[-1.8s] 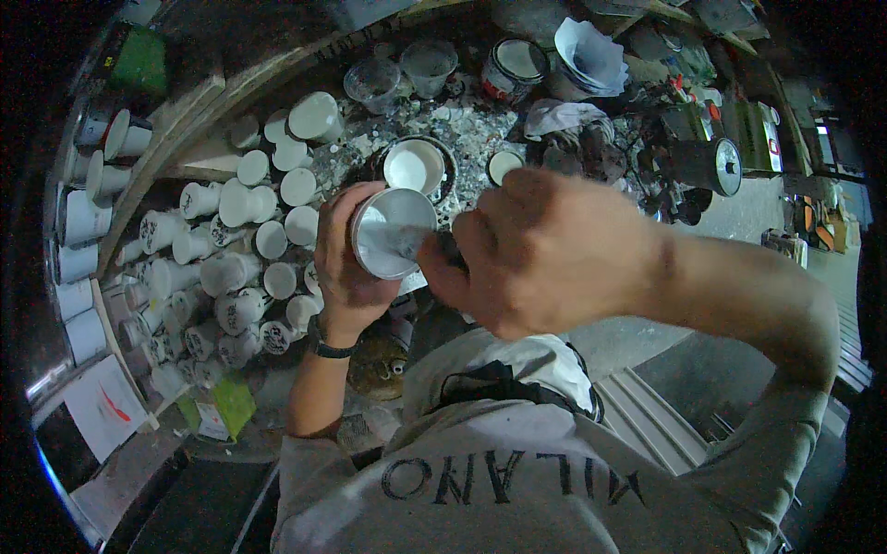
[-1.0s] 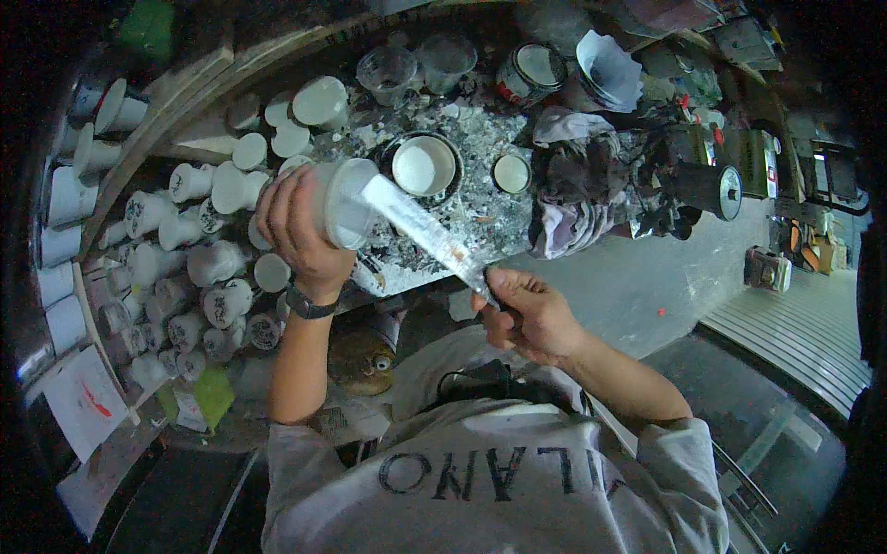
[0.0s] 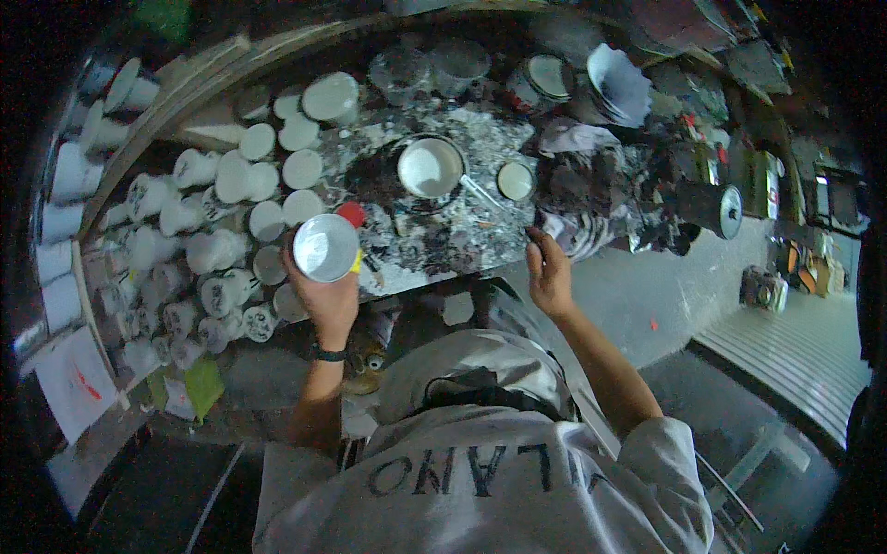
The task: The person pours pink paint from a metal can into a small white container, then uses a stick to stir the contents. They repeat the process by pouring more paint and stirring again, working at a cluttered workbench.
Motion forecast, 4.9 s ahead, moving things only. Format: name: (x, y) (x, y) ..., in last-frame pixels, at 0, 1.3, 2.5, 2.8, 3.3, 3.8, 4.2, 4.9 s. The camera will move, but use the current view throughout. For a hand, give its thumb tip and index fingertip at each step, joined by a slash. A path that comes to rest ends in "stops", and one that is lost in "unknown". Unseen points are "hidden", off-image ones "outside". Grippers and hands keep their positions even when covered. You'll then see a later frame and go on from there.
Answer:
small white plastic cup with silvery paint: (324, 248) (285, 204) stops
metal stirring spatula with dark handle: (502, 211) (710, 173) hidden hidden hidden hidden hidden hidden
tall pink metal can with white handle: hidden outside outside outside outside outside outside (703, 167)
short pink metal can with red handle: hidden outside outside outside outside outside (667, 4) (667, 4)
left hand: (355, 257)/(302, 231) (407, 292)/(355, 271) (480, 329)/(431, 295) (468, 332)/(425, 297) (424, 348)/(387, 330) (424, 328)/(385, 306) (415, 349)/(375, 320) (380, 339)/(359, 306)
right hand: (528, 243)/(527, 238) (701, 200)/(687, 201) (691, 153)/(686, 149) (706, 88)/(719, 79) (708, 13)/(770, 32) unknown

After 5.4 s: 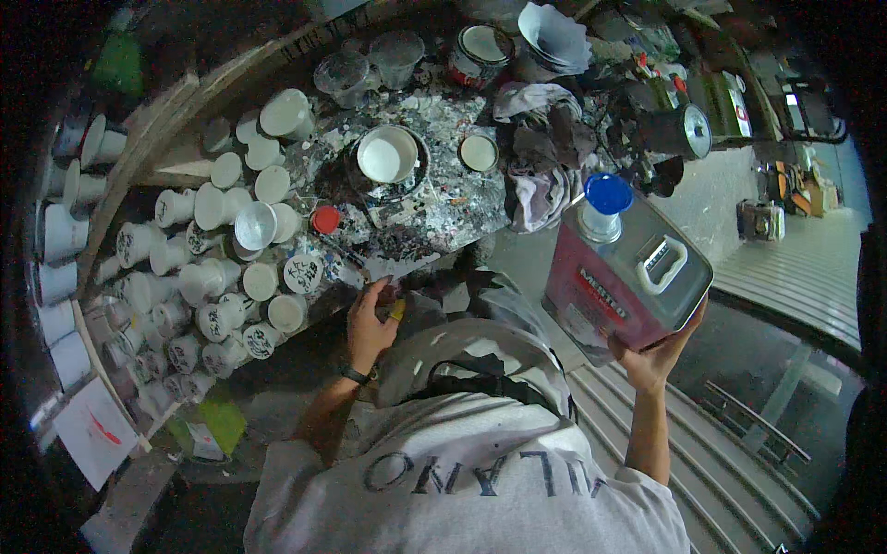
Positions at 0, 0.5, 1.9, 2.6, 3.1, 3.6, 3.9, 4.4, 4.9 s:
tall pink metal can with white handle: (624, 277) (600, 325) (620, 311) (537, 221) (492, 206) (479, 204) (473, 197) (489, 194) (492, 278)
blue can cap: (608, 193) (571, 312) hidden hidden hidden hidden hidden hidden (341, 298)
left hand: (393, 312)/(385, 277) (538, 347)/(567, 309) (506, 351)/(506, 318) (363, 330)/(347, 299) (353, 335)/(338, 308) (363, 330)/(350, 305) (363, 328)/(352, 301) (356, 325)/(348, 299) (354, 309)/(350, 273)
right hand: (614, 341)/(703, 291) (614, 398)/(687, 334) (649, 373)/(706, 319) (517, 291)/(573, 196) (454, 271)/(464, 162) (452, 256)/(438, 150) (446, 244)/(418, 140) (450, 255)/(480, 146) (498, 342)/(521, 249)

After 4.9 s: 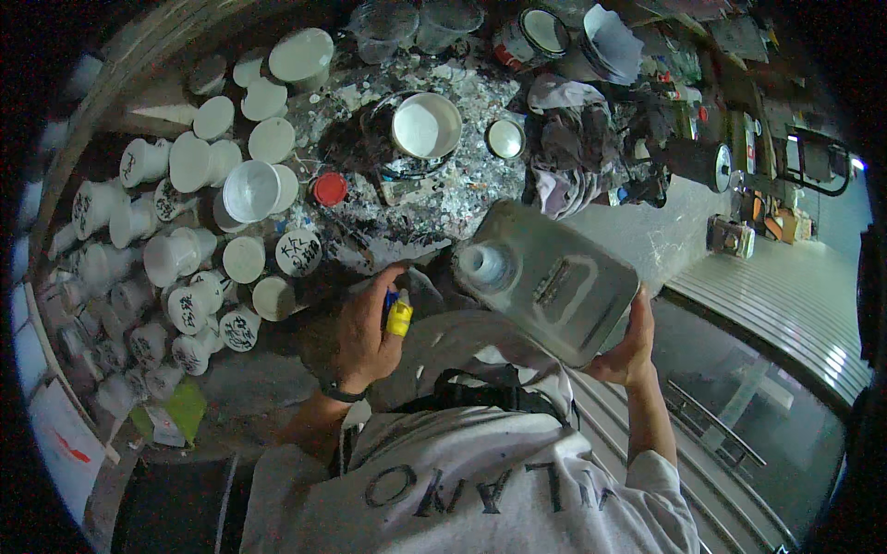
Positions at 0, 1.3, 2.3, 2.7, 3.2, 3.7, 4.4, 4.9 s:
tall pink metal can with white handle: (550, 284) (632, 328) (697, 210) (654, 233) (561, 204) (527, 204) (530, 202) (549, 177)
blue can cap: (392, 301) hidden (649, 201) (384, 262) (265, 300) (293, 344) (308, 338) (312, 321)
left hand: (399, 311)/(398, 265) (557, 373)/(655, 318) (600, 271)/(670, 194) (506, 216)/(488, 172) (246, 314)/(253, 284) (286, 359)/(280, 332) (293, 351)/(301, 330) (302, 329)/(304, 304)
right hand: (567, 357)/(622, 271) (634, 397)/(740, 302) (720, 281)/(793, 219) (645, 332)/(740, 244) (595, 277)/(628, 173) (559, 258)/(563, 150) (566, 254)/(570, 143) (587, 253)/(619, 138)

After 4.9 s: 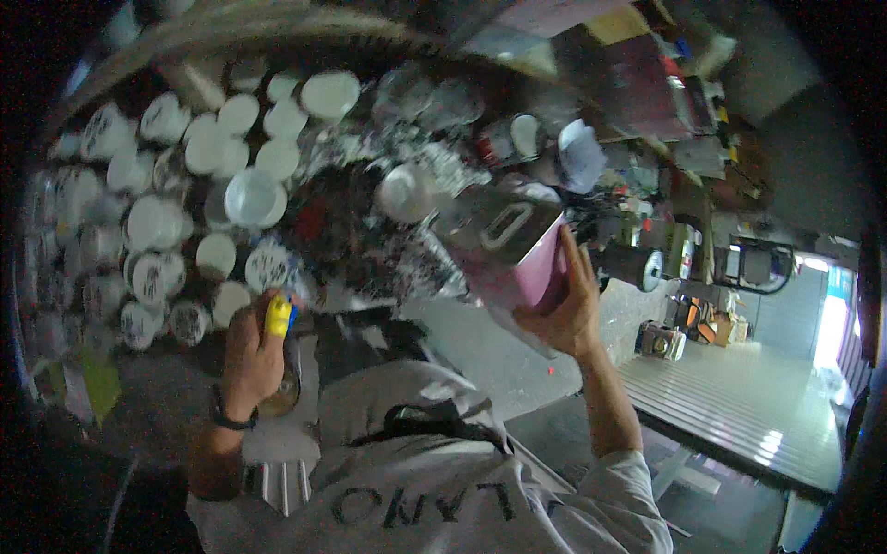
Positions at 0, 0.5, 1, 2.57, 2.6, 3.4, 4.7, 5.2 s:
metal stirring spatula with dark handle: hidden hidden hidden hidden hidden hidden (459, 197) (428, 179)
tall pink metal can with white handle: (506, 249) (584, 310) (621, 343) (632, 50) stops
blue can cap: (291, 313) (514, 239) hidden hidden hidden hidden hidden hidden
left hand: (281, 316)/(287, 297) (518, 257)/(529, 218) (559, 319)/(615, 290) (478, 320)/(472, 277) (476, 321)/(476, 278) (488, 328)/(479, 297) (429, 208)/(409, 158) (403, 212)/(392, 167)
right hand: (526, 310)/(566, 224) (595, 382)/(659, 318) (636, 392)/(684, 334) (609, 240)/(610, 235) (609, 239)/(611, 233) (587, 210)/(584, 215) (479, 214)/(479, 201) (442, 189)/(436, 175)

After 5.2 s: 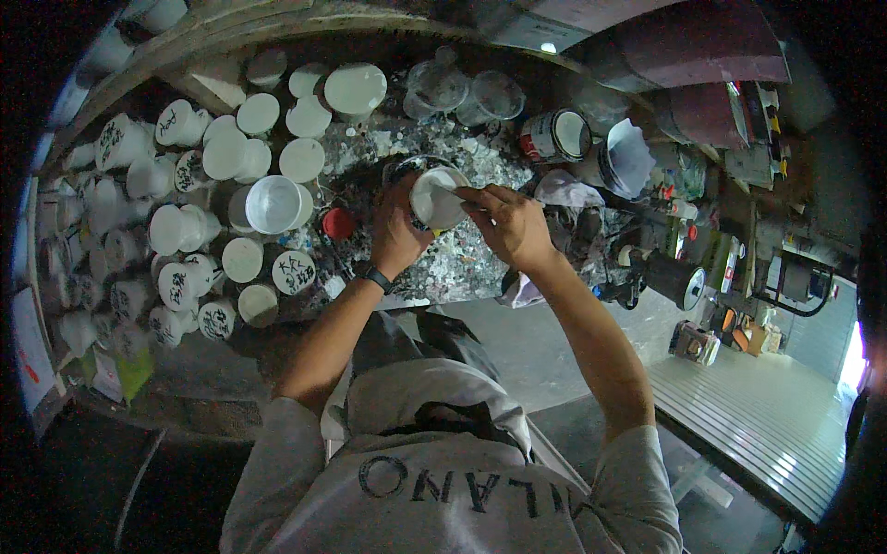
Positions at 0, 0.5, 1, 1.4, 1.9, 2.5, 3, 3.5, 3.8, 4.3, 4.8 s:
metal stirring spatula with dark handle: (455, 198) (444, 195) (439, 207) (437, 214) (440, 212) (462, 201) (481, 193) (460, 194) (450, 219) (447, 224) (439, 220)
left hand: (432, 225)/(419, 178) (430, 225)/(419, 177) (426, 229)/(417, 184) (425, 232)/(407, 183) (427, 233)/(414, 183) (439, 223)/(423, 178) (447, 226)/(426, 173) (383, 374)/(369, 333) (362, 429)/(355, 402) (367, 420)/(371, 401) (365, 410)/(373, 396)
right hand: (470, 210)/(463, 194) (458, 205)/(451, 193) (452, 213)/(443, 200) (449, 215)/(442, 205) (456, 214)/(448, 203) (478, 219)/(463, 201) (498, 206)/(493, 194) (474, 209)/(468, 197) (465, 227)/(456, 213) (457, 228)/(450, 218) (454, 231)/(444, 220)

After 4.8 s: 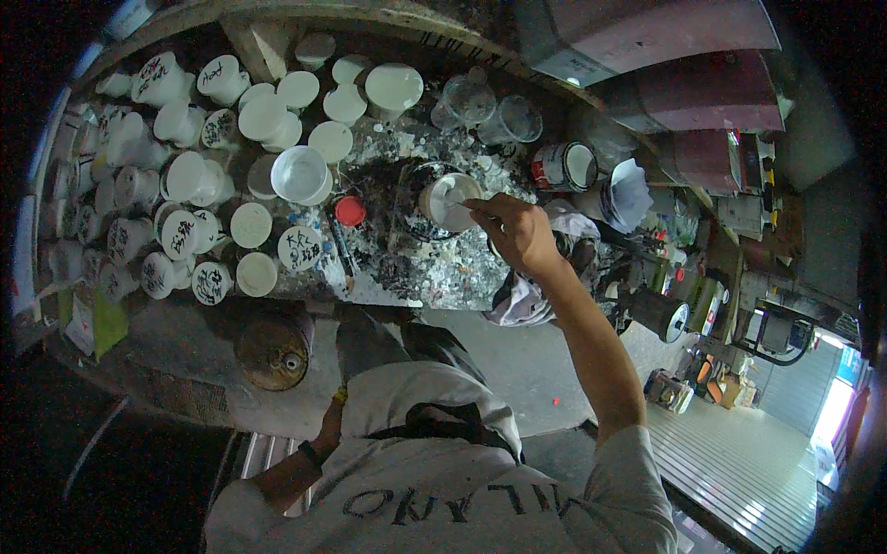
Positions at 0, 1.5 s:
right hand: (477, 216)/(468, 206) (493, 207)/(491, 212)

